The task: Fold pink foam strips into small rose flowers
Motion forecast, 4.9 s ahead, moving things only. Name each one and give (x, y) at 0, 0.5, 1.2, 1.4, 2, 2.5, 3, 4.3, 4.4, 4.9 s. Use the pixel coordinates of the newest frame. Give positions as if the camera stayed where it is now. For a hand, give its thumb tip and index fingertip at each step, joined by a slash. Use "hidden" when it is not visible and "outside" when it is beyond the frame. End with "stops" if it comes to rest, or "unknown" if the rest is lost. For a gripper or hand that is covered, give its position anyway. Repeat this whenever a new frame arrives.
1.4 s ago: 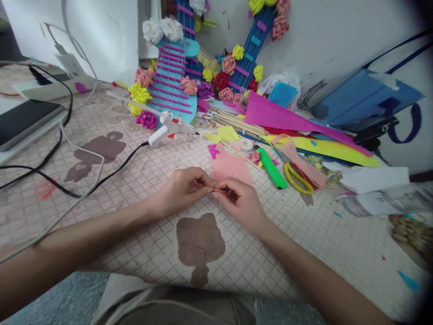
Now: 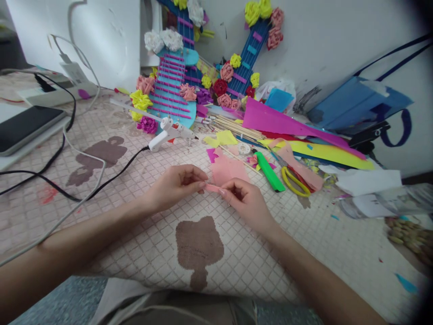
small folded pink strip: (212, 188) (214, 187) (216, 178) (237, 170) hidden hidden hidden hidden hidden hidden
pink foam square: (228, 172) (228, 172) (228, 172) (228, 172) (228, 172) (228, 172) (228, 172) (229, 182) (229, 181) (221, 195)
green utility knife: (269, 172) (269, 172) (269, 172) (270, 167) (271, 169) (266, 166) (267, 159) (268, 173) stops
left hand: (208, 186)/(208, 182) (208, 184)/(209, 182) (220, 179)/(218, 180) (240, 168)/(237, 168) (258, 157)/(256, 159) (255, 156)/(253, 151) (225, 160)/(226, 161) (225, 195)/(230, 180) (225, 198)/(228, 193) (213, 207)/(216, 212)
right hand: (221, 191)/(221, 196) (224, 190)/(223, 196) (260, 178)/(256, 181) (273, 174)/(276, 171) (274, 174)/(276, 169) (268, 175)/(272, 169) (258, 177)/(257, 175) (242, 193)/(238, 194) (235, 202)/(231, 202) (234, 207)/(231, 211)

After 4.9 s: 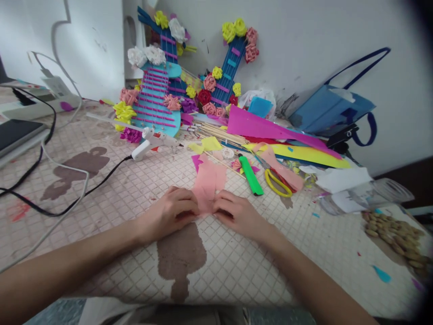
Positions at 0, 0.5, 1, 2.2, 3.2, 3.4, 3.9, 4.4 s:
right hand: (217, 212)/(214, 216) (216, 216)/(213, 219) (214, 215)/(209, 219) (212, 218)/(209, 222) (208, 219)/(206, 222) (206, 218)/(206, 221) stops

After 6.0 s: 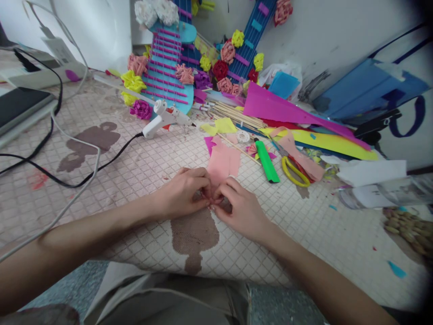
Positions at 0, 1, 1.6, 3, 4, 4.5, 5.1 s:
long pink foam strip: (300, 157) (300, 157) (300, 157) (293, 147) (301, 148) (257, 134) (231, 151)
left hand: (209, 201)/(207, 199) (211, 200)/(209, 199) (207, 199)/(208, 200) (209, 189)/(208, 191) (206, 178)/(208, 181) (242, 140)/(239, 154) (219, 153)/(220, 145)
right hand: (216, 205)/(216, 202) (220, 200)/(219, 201) (214, 206)/(215, 202) (293, 164)/(294, 160) (326, 146)/(318, 151) (265, 146)/(269, 144) (252, 142)/(253, 142)

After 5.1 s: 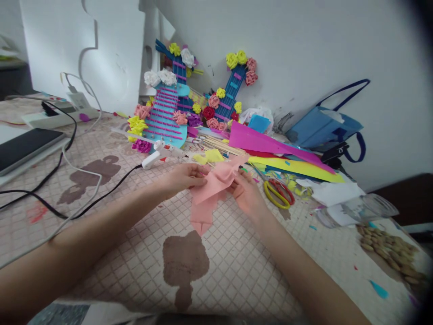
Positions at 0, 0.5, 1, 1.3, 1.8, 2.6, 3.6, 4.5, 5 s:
long pink foam strip: (218, 180) (222, 174) (218, 171) (216, 171) (214, 170) (217, 174) (211, 188) (204, 195) (203, 196)
left hand: (208, 182)/(209, 175) (205, 182)/(206, 176) (205, 180)/(203, 178) (207, 184)/(205, 178) (207, 185)/(201, 185) (210, 191)/(212, 184) (207, 188)/(208, 170) (198, 194)/(200, 174) (195, 198)/(200, 178)
right hand: (234, 173)/(236, 172) (241, 167)/(245, 168) (217, 174)/(219, 171) (218, 170)/(220, 172) (220, 169)/(220, 172) (223, 176)/(222, 172) (220, 180)/(219, 174) (210, 194)/(212, 181) (210, 198)/(210, 183)

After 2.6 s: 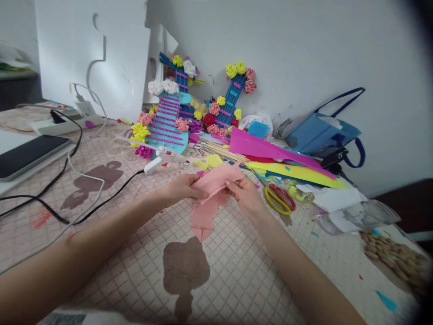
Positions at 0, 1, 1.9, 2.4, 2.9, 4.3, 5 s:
long pink foam strip: (218, 180) (212, 194) (206, 200) (205, 201) (208, 196) (243, 174) (268, 179)
left hand: (211, 196)/(213, 189) (208, 193)/(209, 175) (199, 199)/(201, 179) (196, 203)/(201, 183) (206, 192)/(208, 178) (193, 163)/(191, 158) (200, 178)/(199, 179)
right hand: (224, 181)/(223, 178) (221, 186)/(220, 180) (211, 200)/(213, 186) (211, 203)/(211, 189) (223, 182)/(217, 183) (277, 163)/(282, 166) (297, 171)/(306, 170)

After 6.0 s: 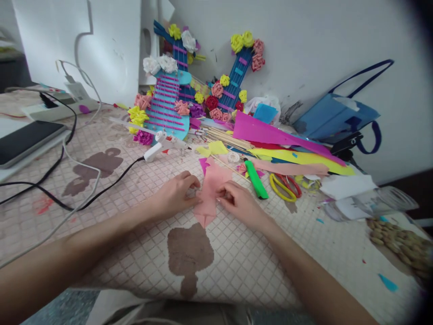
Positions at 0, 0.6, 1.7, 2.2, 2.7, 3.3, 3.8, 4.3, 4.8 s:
pink foam square: (206, 207) (213, 190) (203, 201) (206, 197) (208, 204) stops
left hand: (199, 198)/(199, 192) (209, 196)/(210, 184) (200, 191)/(195, 196) (201, 192)/(200, 181) (201, 213)/(200, 215) (201, 212)/(202, 217) (201, 213)/(199, 216) (199, 212)/(200, 216) (202, 211)/(205, 215)
right hand: (220, 199)/(217, 196) (221, 185)/(223, 189) (219, 205)/(210, 202) (216, 207)/(212, 209) (216, 216)/(215, 217) (215, 213)/(213, 215) (219, 213)/(216, 216) (221, 214)/(219, 214) (217, 213)/(215, 215)

